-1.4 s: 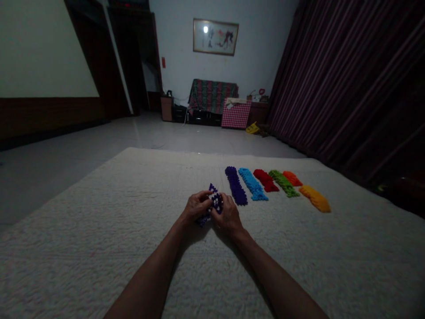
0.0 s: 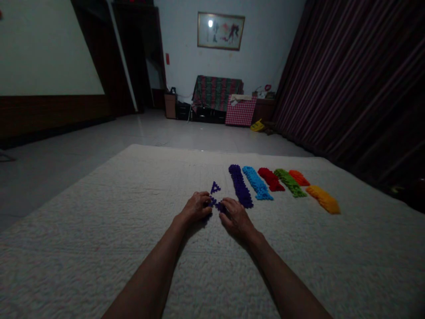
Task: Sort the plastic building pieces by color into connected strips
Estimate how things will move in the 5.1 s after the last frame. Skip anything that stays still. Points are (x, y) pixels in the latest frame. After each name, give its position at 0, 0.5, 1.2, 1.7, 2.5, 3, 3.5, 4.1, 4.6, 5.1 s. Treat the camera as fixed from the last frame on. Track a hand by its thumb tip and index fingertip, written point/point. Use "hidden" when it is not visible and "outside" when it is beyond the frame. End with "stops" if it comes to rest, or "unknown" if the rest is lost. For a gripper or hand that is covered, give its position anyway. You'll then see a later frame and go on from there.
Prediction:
purple square building piece: (211, 202) (210, 195) (219, 198) (221, 205) (248, 204) hidden hidden hidden hidden hidden
purple triangular building piece: (221, 206) (221, 206) (221, 206) (221, 206) (221, 206) (219, 207) (221, 206) (225, 208) (228, 214) (250, 213)
purple triangular building piece: (215, 188) (215, 188) (215, 188) (215, 188) (215, 188) (215, 188) (217, 188) (205, 206) (213, 211) (220, 200)
left hand: (211, 209)/(214, 202) (208, 189)/(208, 192) (216, 195)/(218, 196) (219, 202)/(222, 202) (204, 192)/(204, 188) (200, 196)/(205, 192) (216, 191)/(220, 189) (200, 202)/(204, 195) (207, 213)/(211, 200) (217, 203)/(219, 191)
right hand: (222, 214)/(219, 203) (223, 210)/(220, 207) (226, 199)/(219, 201) (225, 207)/(218, 205) (241, 203)/(252, 195) (220, 214)/(216, 202) (225, 214)/(216, 205) (230, 205)/(223, 199) (234, 212)/(228, 204) (255, 210)/(249, 203)

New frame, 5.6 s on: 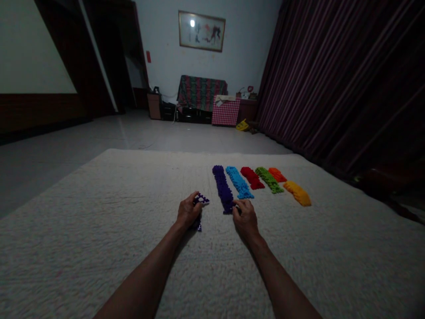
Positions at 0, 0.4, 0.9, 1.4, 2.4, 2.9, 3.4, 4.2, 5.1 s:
purple triangular building piece: (203, 200) (215, 201) (220, 207) (231, 215) hidden hidden hidden hidden hidden
purple triangular building piece: (197, 226) (197, 226) (197, 226) (197, 226) (199, 230) (200, 232) (233, 228) (237, 216) (234, 216)
left hand: (200, 203)/(200, 192) (212, 205)/(212, 194) (221, 211)/(218, 200) (194, 196)/(194, 189) unknown
right hand: (236, 207)/(232, 200) (225, 211)/(223, 202) (226, 212)/(221, 207) (240, 215)/(237, 212) (242, 213)/(238, 211) (231, 229)/(224, 221) (230, 225)/(225, 217) (242, 216)/(236, 209) (239, 218)/(235, 209)

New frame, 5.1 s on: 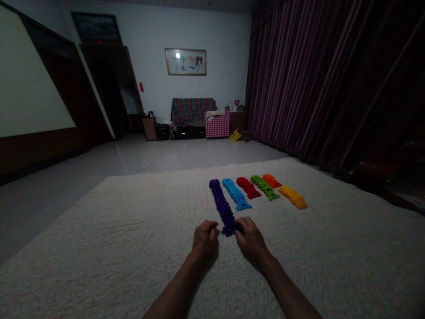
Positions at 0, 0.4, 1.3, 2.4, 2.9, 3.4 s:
left hand: (212, 230)/(219, 225) (212, 231)/(219, 226) (212, 230)/(219, 225) (212, 230)/(219, 227) (212, 229)/(218, 225) (217, 208)/(218, 202)
right hand: (238, 231)/(233, 223) (238, 230)/(233, 222) (238, 232)/(232, 222) (238, 237)/(236, 218) (226, 232)/(224, 210) (226, 231)/(225, 209)

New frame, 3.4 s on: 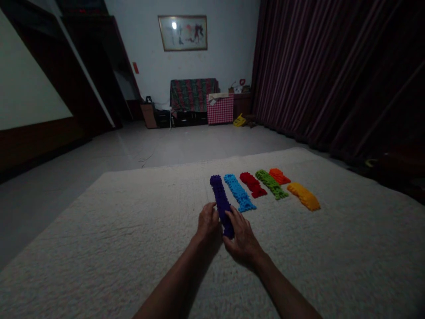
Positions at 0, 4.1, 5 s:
bunch of purple triangular pieces: (227, 222) (76, 262) (76, 262)
right hand: (228, 236)/(227, 212) (218, 203)/(221, 190) (219, 203)/(221, 189)

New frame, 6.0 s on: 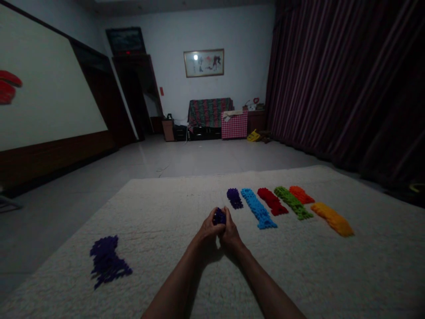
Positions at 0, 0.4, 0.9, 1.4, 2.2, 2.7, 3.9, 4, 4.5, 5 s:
bunch of purple square pieces: (219, 217) (211, 224) (217, 219) (215, 221) (142, 219) (125, 237) stops
right hand: (219, 227)/(224, 207) (215, 235)/(215, 212) (220, 234)/(220, 211) (218, 233)/(221, 213) (213, 235)/(215, 215) (215, 235)/(213, 220) (233, 213)/(240, 200) (234, 212)/(241, 199) stops

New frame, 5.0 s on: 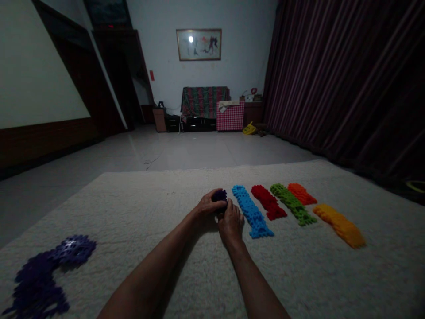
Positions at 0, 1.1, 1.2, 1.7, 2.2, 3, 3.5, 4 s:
bunch of purple polygon pieces: (220, 198) (217, 203) (217, 204) (213, 204) (173, 201) (93, 233) stops
left hand: (225, 203)/(223, 190) (220, 209)/(217, 187) (220, 208)/(219, 191) (216, 210)/(219, 196) (177, 205)/(179, 194) unknown
right hand: (225, 214)/(228, 199) (221, 209)/(227, 196) (221, 209)/(225, 198) (222, 212)/(224, 198) (223, 210)/(225, 199) (219, 215)/(214, 209) (248, 219)/(253, 204) (249, 220)/(258, 204)

